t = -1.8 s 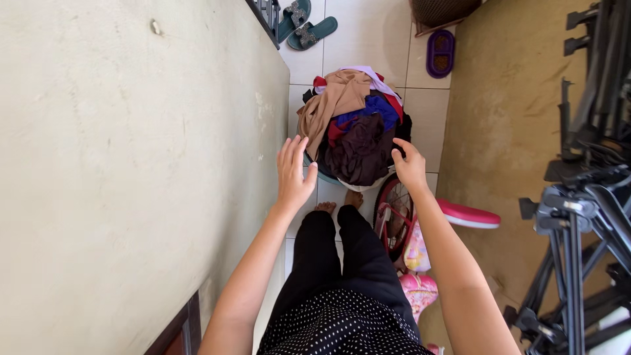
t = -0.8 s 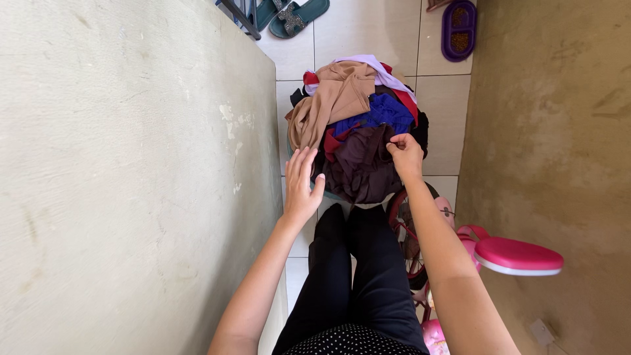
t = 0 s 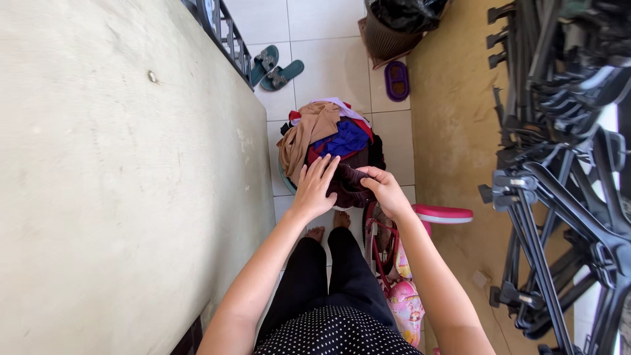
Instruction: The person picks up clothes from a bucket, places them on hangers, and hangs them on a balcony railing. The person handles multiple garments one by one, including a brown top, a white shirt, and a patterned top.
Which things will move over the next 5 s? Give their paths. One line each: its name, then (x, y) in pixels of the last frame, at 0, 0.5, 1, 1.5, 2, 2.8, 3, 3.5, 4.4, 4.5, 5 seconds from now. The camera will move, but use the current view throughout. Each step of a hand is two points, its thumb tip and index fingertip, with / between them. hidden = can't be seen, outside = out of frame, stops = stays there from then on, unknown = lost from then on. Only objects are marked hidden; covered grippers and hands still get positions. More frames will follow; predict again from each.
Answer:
dark maroon garment: (349, 181) (353, 249) (386, 315) (476, 331) (501, 286) (498, 318) (502, 327) (451, 351) (358, 341) (364, 354) (347, 342)
black plastic clip hanger: (599, 247) (599, 247) (599, 247) (599, 247) (618, 212) outside outside (574, 257) (522, 232) (525, 234) (476, 184)
left hand: (332, 196)/(336, 158) (328, 223)/(334, 205) (362, 249)/(374, 236) (445, 264)/(440, 247) (472, 237)/(468, 222) (474, 249)/(472, 235) (475, 257)/(478, 240) (405, 288)/(413, 280) (356, 310)/(357, 293) (354, 315)/(356, 297) (331, 288)/(330, 277)
right hand: (362, 182)/(353, 173) (370, 221)/(355, 214) (411, 292)/(418, 274) (528, 287)/(540, 278) (601, 287)/(630, 277) outside outside (594, 320)/(630, 311) (342, 280)/(348, 257) (363, 269)/(360, 251) (433, 262)/(434, 247)

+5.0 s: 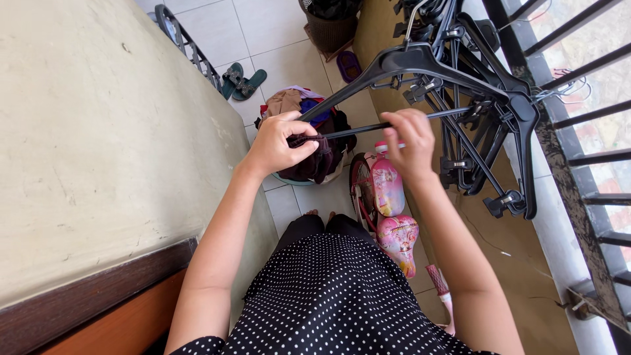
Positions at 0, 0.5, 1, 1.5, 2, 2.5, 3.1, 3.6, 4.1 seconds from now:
dark maroon garment: (320, 150) (316, 164) (321, 172) (320, 138) (310, 175) (308, 152) (308, 155) (279, 127) (272, 103)
black plastic clip hanger: (406, 61) (385, 72) (360, 74) (367, 70) (372, 74) (357, 70) (317, 69) (253, 68) (251, 50)
left hand: (313, 146)/(312, 140) (309, 150)/(307, 142) (312, 156)/(302, 150) (310, 155)/(299, 163) (314, 159)/(317, 154) (289, 153)/(289, 126) (279, 154)/(281, 152) (248, 143)/(249, 142) (254, 129)/(253, 127)
right hand: (387, 126)/(386, 114) (314, 158)/(318, 142) (324, 157)/(316, 137) (327, 125)/(325, 105) (312, 154)/(313, 153) (327, 144)/(322, 132) (334, 139)/(318, 121) (361, 118)/(359, 100) (375, 141)/(376, 135)

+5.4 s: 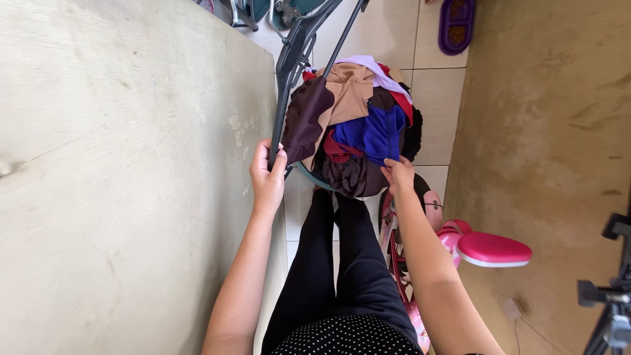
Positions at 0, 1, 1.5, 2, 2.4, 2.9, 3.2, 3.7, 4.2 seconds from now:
dark maroon garment: (306, 118) (301, 142) (308, 163) (302, 167) (296, 162) (297, 165) (295, 158) (296, 161) (300, 162)
black plastic clip hanger: (294, 54) (304, 62) (319, 64) (339, 74) (299, 42) (307, 32) (318, 41) (318, 38) (337, 44)
royal blue garment: (377, 131) (368, 266) (352, 201) (348, 167) (293, 154) (256, 259) (262, 238) (280, 238) (269, 241)
red cloth mask with ties: (337, 149) hidden hidden hidden (330, 157) (334, 123) (326, 144) (332, 145) (341, 135)
left hand: (283, 151)/(282, 147) (278, 153)/(278, 153) (280, 160)/(284, 159) (276, 166)/(281, 164) (262, 154)/(266, 154) (265, 150)/(271, 149) (278, 146)/(280, 145) (272, 151)/(277, 150) (278, 155)/(283, 154)
right hand: (386, 159)/(390, 153) (402, 141)/(399, 124) (344, 141)/(341, 127) (293, 121)/(288, 108) (375, 87)/(375, 90) (406, 60)/(403, 65) (367, 58)/(356, 74) (417, 17)/(428, 21) (354, 101)/(360, 93)

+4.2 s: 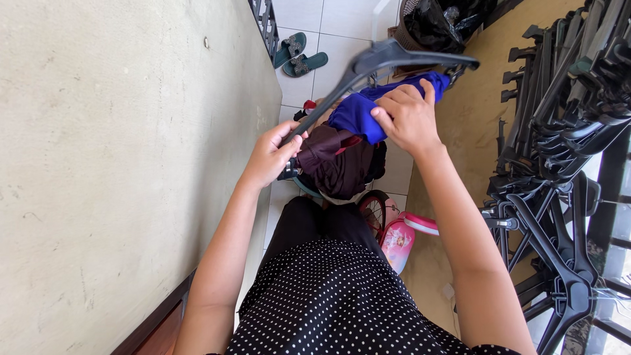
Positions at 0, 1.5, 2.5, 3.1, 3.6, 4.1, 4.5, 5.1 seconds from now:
dark maroon garment: (320, 148) (315, 130) (314, 134) (314, 123) (315, 122) (319, 127) (312, 134) (310, 144)
black plastic clip hanger: (377, 56) (335, 16) (351, 19) (325, 3) (313, 5) (328, 16) (339, 27) (331, 30)
royal blue garment: (375, 106) (368, 65) (375, 70) (362, 59) (360, 66) (349, 100) (341, 101) (347, 105)
red cloth mask with ties: (349, 145) (343, 132) (353, 155) (339, 133) (357, 165) (375, 142) (341, 139) (350, 150)
left hand: (303, 137)/(306, 137) (289, 123)/(293, 122) (296, 119)/(299, 121) (289, 116)/(294, 117) (284, 111)/(290, 113) (297, 114)/(292, 99) (299, 122)/(295, 107) (290, 123)/(295, 116)
right hand: (374, 109)/(379, 105) (353, 106)/(358, 107) (345, 99)/(339, 88) (349, 102)/(347, 97) (354, 115)/(350, 94) (378, 102)/(367, 77) (335, 97)/(332, 92) (389, 78)/(386, 74)

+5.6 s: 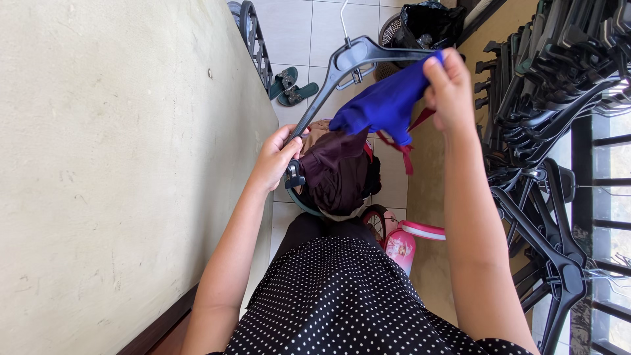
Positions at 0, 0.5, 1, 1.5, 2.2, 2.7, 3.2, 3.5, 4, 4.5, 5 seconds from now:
dark maroon garment: (330, 156) (334, 139) (332, 141) (327, 142) (324, 156) (321, 127) (323, 147) (328, 151) (337, 132) (312, 129) (311, 123)
black plastic clip hanger: (355, 54) (367, 57) (346, 30) (343, 38) (359, 60) (343, 26) (346, 69) (347, 97) (346, 45) (331, 20) (334, 31)
royal blue garment: (386, 102) (400, 96) (392, 98) (386, 113) (386, 112) (358, 86) (349, 120) (359, 125) (357, 120) (353, 78) (346, 88)
red cloth mask with ties: (406, 143) (395, 142) (395, 171) (424, 155) (403, 141) (401, 126) (355, 106) (342, 114) (318, 97) (339, 114) (446, 92)
left hand: (301, 138)/(308, 133) (308, 137)/(313, 130) (297, 127)/(302, 123) (296, 133)/(300, 125) (296, 143)/(299, 132) (305, 119)/(306, 98) (335, 146)/(330, 125) (335, 145)/(337, 139) (329, 130)/(327, 130) (313, 109)/(313, 107) (296, 118)/(303, 107)
right hand: (430, 63)/(432, 70) (433, 57)/(435, 58) (432, 108)/(432, 102) (414, 131)/(408, 129) (437, 73)/(455, 72) (437, 56)/(427, 59) outside/(383, 3) outside (389, 19)/(370, 31) (344, 123)/(340, 125) (469, 85)/(451, 65)

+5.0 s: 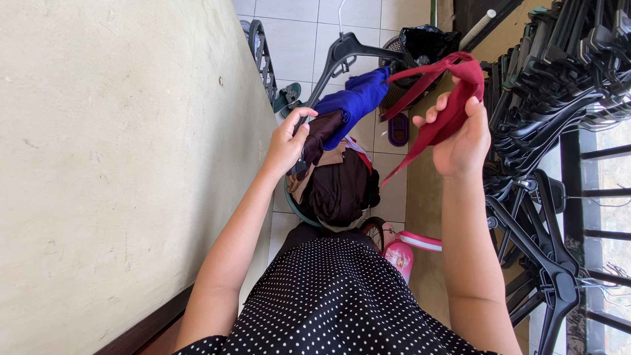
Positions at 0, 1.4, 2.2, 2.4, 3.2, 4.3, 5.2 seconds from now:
dark maroon garment: (321, 133) (328, 154) (324, 144) (321, 136) (323, 102) (333, 68) (319, 86)
black plastic clip hanger: (345, 48) (381, 52) (385, 70) (366, 94) (360, 77) (354, 37) (335, 39)
royal blue garment: (355, 101) (412, 97) (392, 117) (382, 118) (368, 81) (371, 40) (347, 44)
red cloth mask with ties: (452, 104) (357, 142) (354, 135) (343, 127) (336, 96) (346, 63) (325, 71)
lavender garment: hidden hidden hidden hidden (378, 41) (416, 62) (394, 77)
left hand: (307, 129)/(314, 118) (314, 135)/(317, 117) (309, 125)/(308, 118) (314, 125)/(307, 120) (336, 82)/(335, 86) (326, 45)/(330, 64) (311, 55)/(319, 67)
right hand: (474, 97)/(456, 78) (364, 106)/(367, 106) (421, 82)/(430, 74) (399, 96)/(413, 91) (399, 103)/(410, 89) (417, 84)/(432, 68) (405, 109)/(398, 110)

